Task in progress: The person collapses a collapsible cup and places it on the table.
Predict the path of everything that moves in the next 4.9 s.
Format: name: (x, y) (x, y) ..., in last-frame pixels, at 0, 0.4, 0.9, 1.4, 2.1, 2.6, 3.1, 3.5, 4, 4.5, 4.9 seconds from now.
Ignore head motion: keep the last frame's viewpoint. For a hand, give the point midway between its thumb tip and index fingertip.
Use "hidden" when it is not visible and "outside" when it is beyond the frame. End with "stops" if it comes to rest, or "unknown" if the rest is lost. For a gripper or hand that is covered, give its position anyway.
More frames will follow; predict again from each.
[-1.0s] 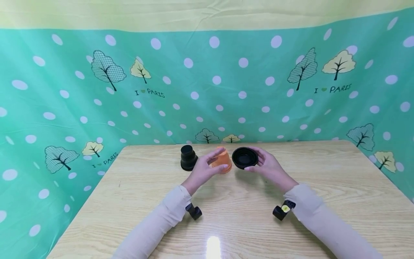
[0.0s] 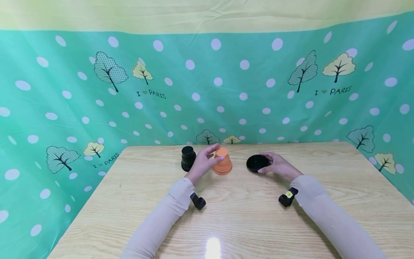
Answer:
orange collapsible cup: (223, 162) (223, 162) (224, 162) (222, 161) (228, 161) (232, 162) (234, 162) (236, 163) (233, 171) (232, 177) (234, 178)
left hand: (220, 151) (220, 152) (220, 153) (218, 153) (223, 153) (228, 158) (229, 159) (228, 158) (225, 158) (228, 169) (227, 170)
right hand: (258, 163) (259, 164) (260, 163) (257, 160) (243, 159) (238, 160) (239, 160) (241, 161) (238, 166) stops

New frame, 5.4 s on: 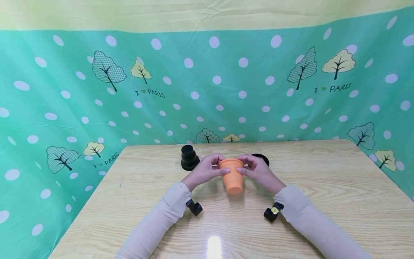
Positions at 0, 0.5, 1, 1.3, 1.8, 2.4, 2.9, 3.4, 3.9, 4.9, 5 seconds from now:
orange collapsible cup: (232, 176) (233, 173) (235, 168) (237, 164) (237, 162) (234, 167) (230, 170) (229, 172) (234, 164) (231, 165) (230, 165)
left hand: (226, 169) (227, 166) (227, 159) (227, 157) (229, 157) (228, 157) (227, 160) (228, 160) (223, 152) (223, 157) (223, 157)
right hand: (234, 166) (235, 164) (238, 159) (241, 155) (241, 154) (238, 157) (229, 161) (229, 165) (237, 156) stops

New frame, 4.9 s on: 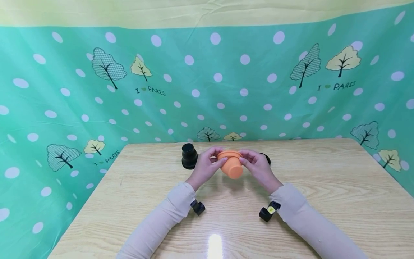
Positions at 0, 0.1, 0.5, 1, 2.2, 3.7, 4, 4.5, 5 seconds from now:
left hand: (224, 156) (224, 156) (224, 154) (229, 157) (228, 154) (229, 154) (229, 155) (229, 154) (231, 160)

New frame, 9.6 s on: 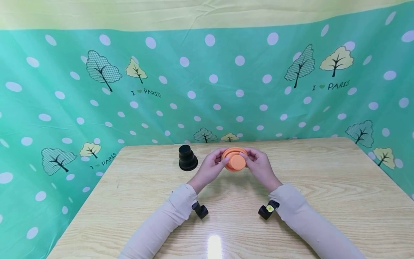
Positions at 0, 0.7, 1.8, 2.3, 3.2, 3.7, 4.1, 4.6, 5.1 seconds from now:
orange collapsible cup: (235, 160) (233, 166) (233, 162) (232, 162) (231, 168) (233, 162) (231, 162) (232, 168) (234, 161)
right hand: (238, 154) (231, 162) (232, 160) (232, 159) (229, 166) (233, 159) (232, 159) (229, 164) (234, 157)

